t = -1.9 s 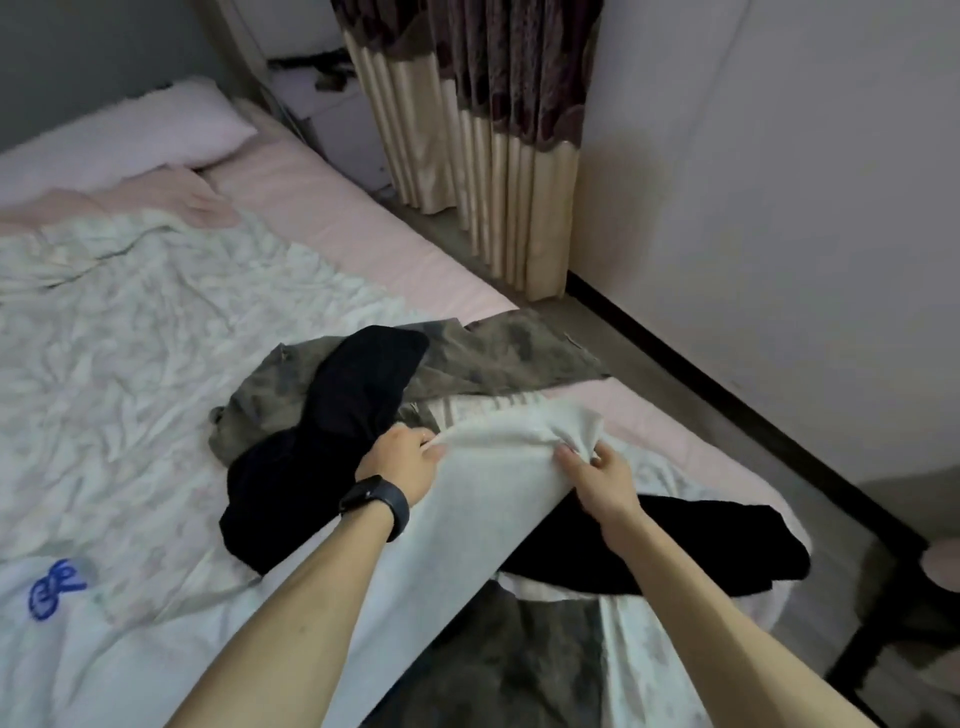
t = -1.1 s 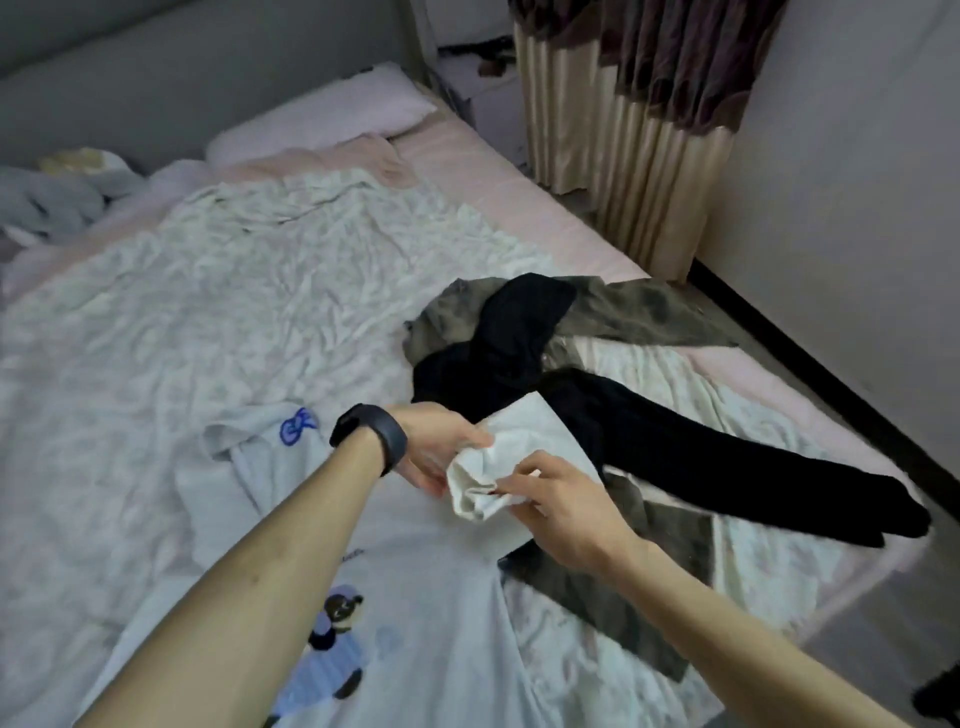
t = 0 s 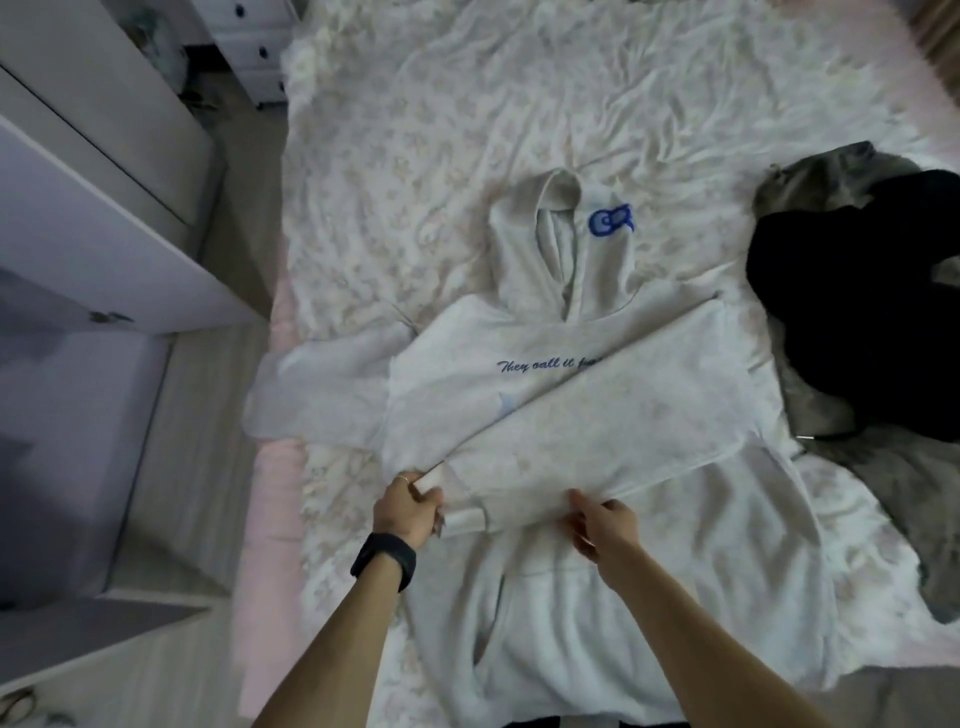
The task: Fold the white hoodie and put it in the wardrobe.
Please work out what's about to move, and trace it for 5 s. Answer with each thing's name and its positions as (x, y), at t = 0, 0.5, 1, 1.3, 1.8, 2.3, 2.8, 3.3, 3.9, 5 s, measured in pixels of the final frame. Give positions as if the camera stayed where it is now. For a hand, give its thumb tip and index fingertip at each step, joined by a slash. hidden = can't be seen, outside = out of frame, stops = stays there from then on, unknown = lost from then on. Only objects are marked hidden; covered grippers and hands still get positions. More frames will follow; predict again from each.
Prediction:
white hoodie: (578, 458) (599, 463) (656, 442) (694, 456) (610, 445) (598, 428) (455, 409) (355, 395) (332, 367) (606, 439)
left hand: (434, 492)/(430, 482) (622, 436)/(620, 386) (727, 302)/(710, 314) (749, 326)/(725, 299) (576, 460)/(557, 433) (519, 470)/(514, 432) (250, 402)/(263, 442) (219, 412)/(223, 409) (206, 264)/(208, 249) (472, 464)/(476, 424)
right hand: (567, 494)/(573, 508) (718, 479)/(734, 467) (779, 446)/(776, 437) (790, 450)/(788, 428) (698, 452)/(708, 414) (563, 445)/(565, 408) (313, 357)/(323, 324) (246, 373)/(270, 362) (182, 168)/(212, 216) (591, 447)/(599, 418)

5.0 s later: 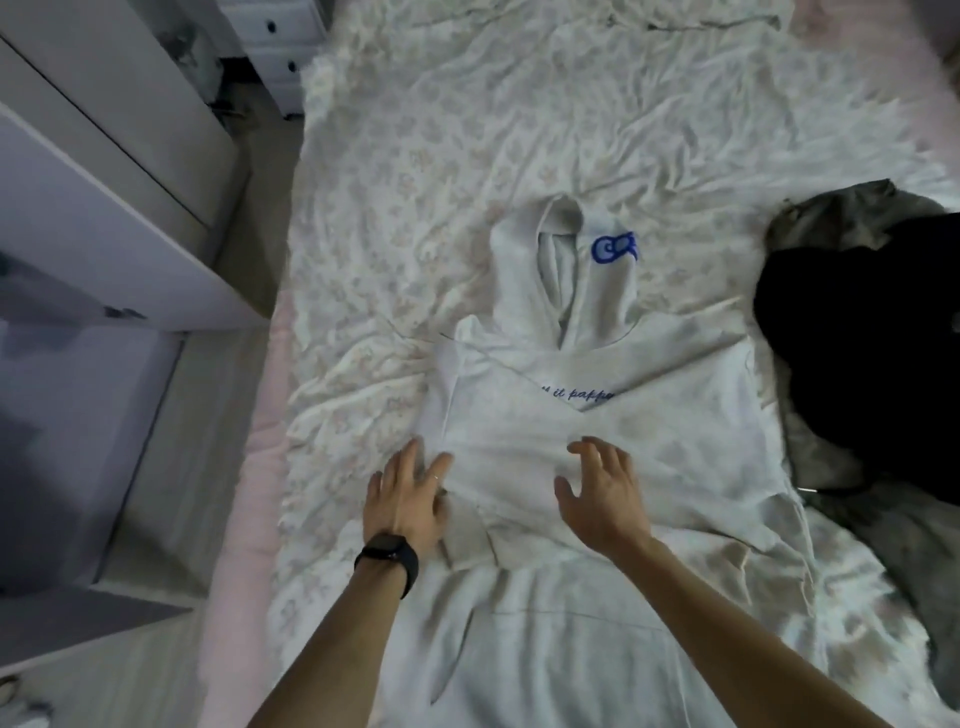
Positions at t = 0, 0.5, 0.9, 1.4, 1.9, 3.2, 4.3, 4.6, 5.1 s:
white hoodie: (578, 473) (510, 465) (490, 447) (530, 465) (553, 494) outside outside outside (601, 585)
left hand: (439, 492)/(447, 450) (374, 479)/(385, 455) (366, 470)/(363, 430) (416, 417)/(408, 379) (446, 530)/(443, 488) outside outside outside (371, 519)/(364, 501)
right hand: (561, 481)/(573, 450) (418, 358)/(433, 373) (396, 357)/(419, 344) (590, 508)/(623, 475) (628, 609)/(675, 569) outside outside outside (903, 589)/(888, 583)

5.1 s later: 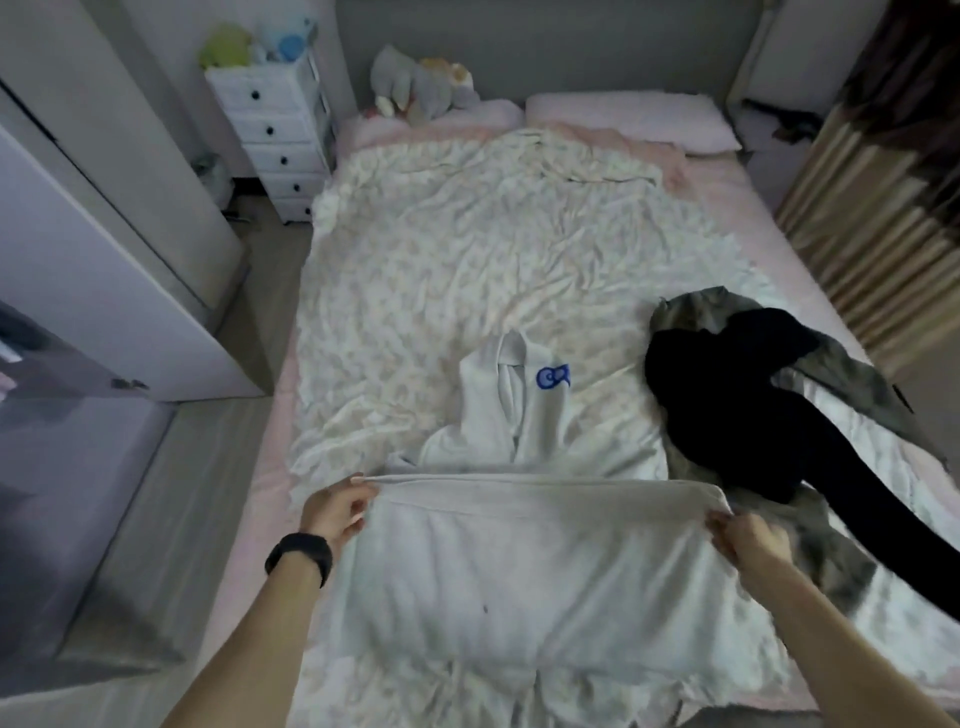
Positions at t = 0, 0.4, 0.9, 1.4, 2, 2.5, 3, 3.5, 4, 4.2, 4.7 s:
white hoodie: (533, 533) (524, 500) (522, 494) (520, 499) (521, 467) (519, 479) (521, 511) (522, 518) (531, 525) (527, 524) (530, 513)
left hand: (381, 493)/(376, 482) (375, 442)/(370, 458) (378, 452)/(367, 454) (461, 487)/(453, 460) (478, 351)/(456, 339) (476, 455)/(494, 440) (521, 513)/(515, 473) (555, 532)/(543, 496) (662, 594)/(632, 540) (712, 633)/(661, 558) (624, 577)/(612, 573)
right hand: (716, 527)/(709, 525) (674, 452)/(682, 465) (644, 441)/(654, 449) (599, 502)/(608, 473) (544, 358)/(563, 336) (587, 465)/(573, 452) (536, 504)/(542, 471) (577, 567)/(579, 520) (672, 482)/(679, 479) (651, 473)/(661, 473) (630, 462)/(643, 461)

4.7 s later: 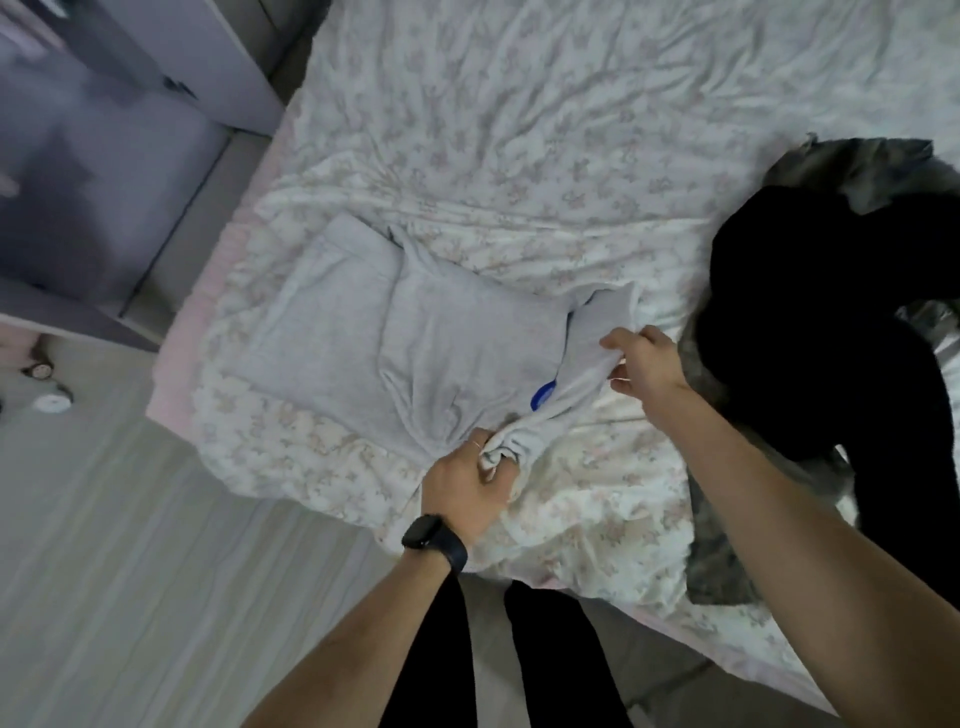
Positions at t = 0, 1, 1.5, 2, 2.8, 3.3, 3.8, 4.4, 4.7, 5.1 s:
white hoodie: (435, 345) (319, 324) (339, 312) (335, 311) (348, 332) (347, 332) (406, 362) (395, 361) (405, 368) (406, 367)
left hand: (505, 457)/(498, 448) (222, 352)/(218, 320) (287, 315)/(279, 306) (342, 312)/(347, 267) (298, 297)/(288, 289) (296, 293)/(300, 275) (351, 326)/(337, 318) (333, 339)/(343, 338) (345, 340)/(345, 324) (359, 345)/(345, 326)
right hand: (600, 338)/(618, 344) (276, 245)/(296, 242) (363, 303)/(400, 273) (358, 317)/(385, 284) (377, 338)/(457, 346) (386, 341)/(449, 346) (462, 370)/(507, 358) (433, 393)/(504, 365) (461, 399)/(505, 374) (434, 399)/(502, 371)

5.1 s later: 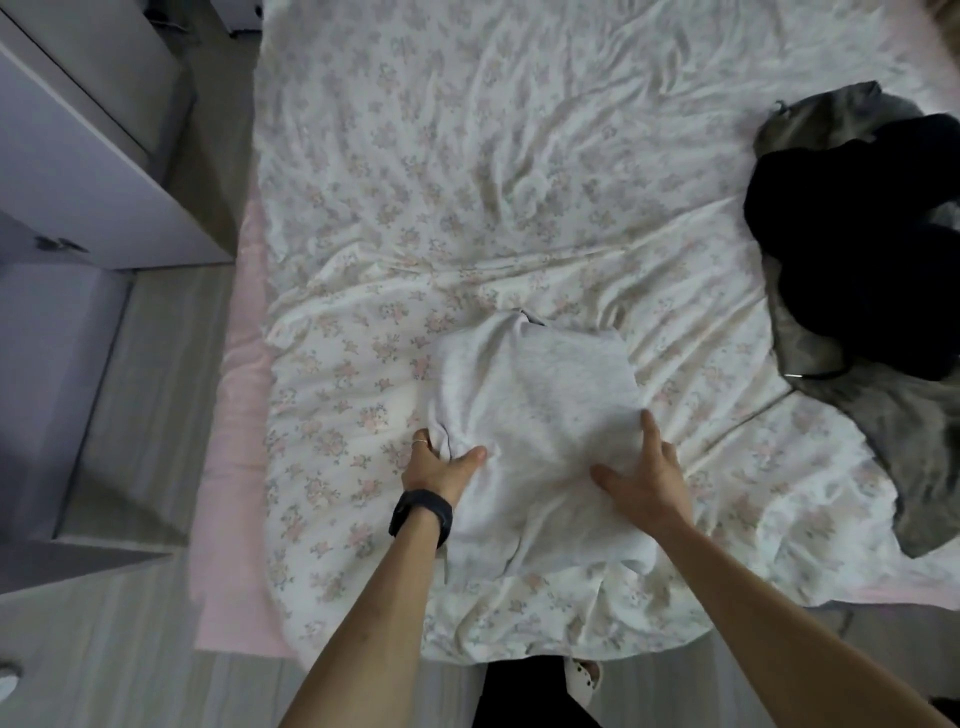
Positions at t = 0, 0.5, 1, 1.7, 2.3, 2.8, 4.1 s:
white hoodie: (540, 447) (549, 443) (490, 465) hidden hidden hidden hidden
left hand: (484, 444)/(442, 430) (464, 447)/(452, 405) (344, 514)/(315, 408) unknown
right hand: (589, 469)/(643, 410) (612, 458)/(640, 391) (626, 459)/(646, 337) unknown

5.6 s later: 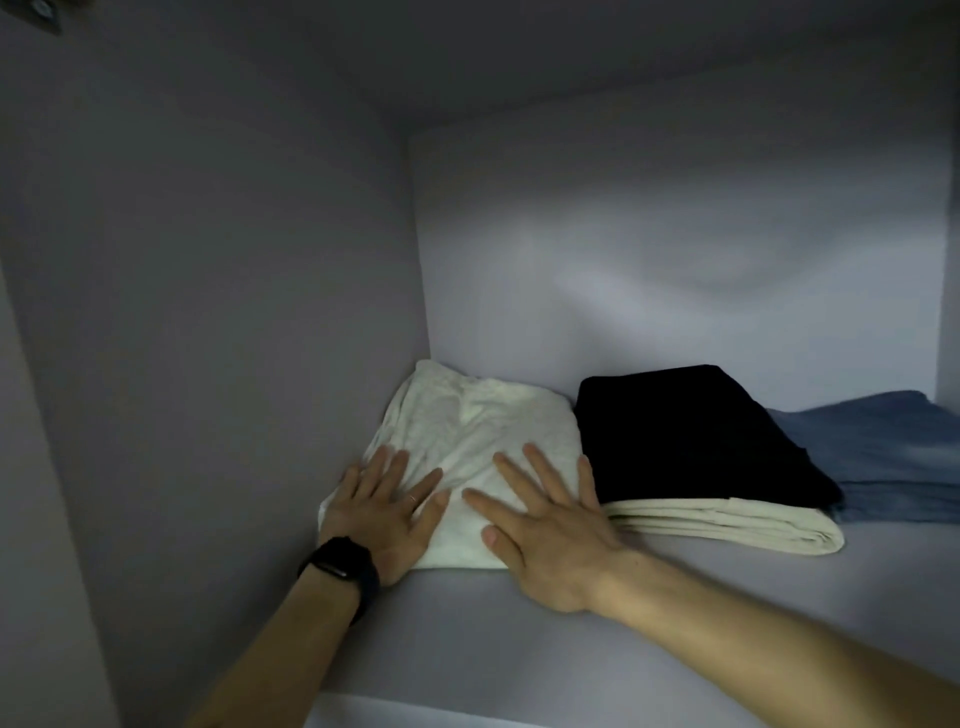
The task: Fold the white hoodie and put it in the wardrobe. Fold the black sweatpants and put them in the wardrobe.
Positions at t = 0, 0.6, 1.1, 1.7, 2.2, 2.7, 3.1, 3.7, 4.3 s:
white hoodie: (465, 465) (465, 477) (476, 478) (472, 464) (461, 470) (491, 507) (491, 507) hidden hidden
left hand: (441, 496)/(437, 460) (470, 440)/(462, 416) (476, 420)/(464, 397) (454, 424)/(450, 406) (430, 498)/(421, 469) (385, 720)/(381, 632) unknown
right hand: (487, 523)/(467, 479) (475, 441)/(482, 413) (495, 428)/(517, 402) (493, 435)/(511, 415) (516, 526)/(507, 474) (580, 714)/(563, 616) unknown

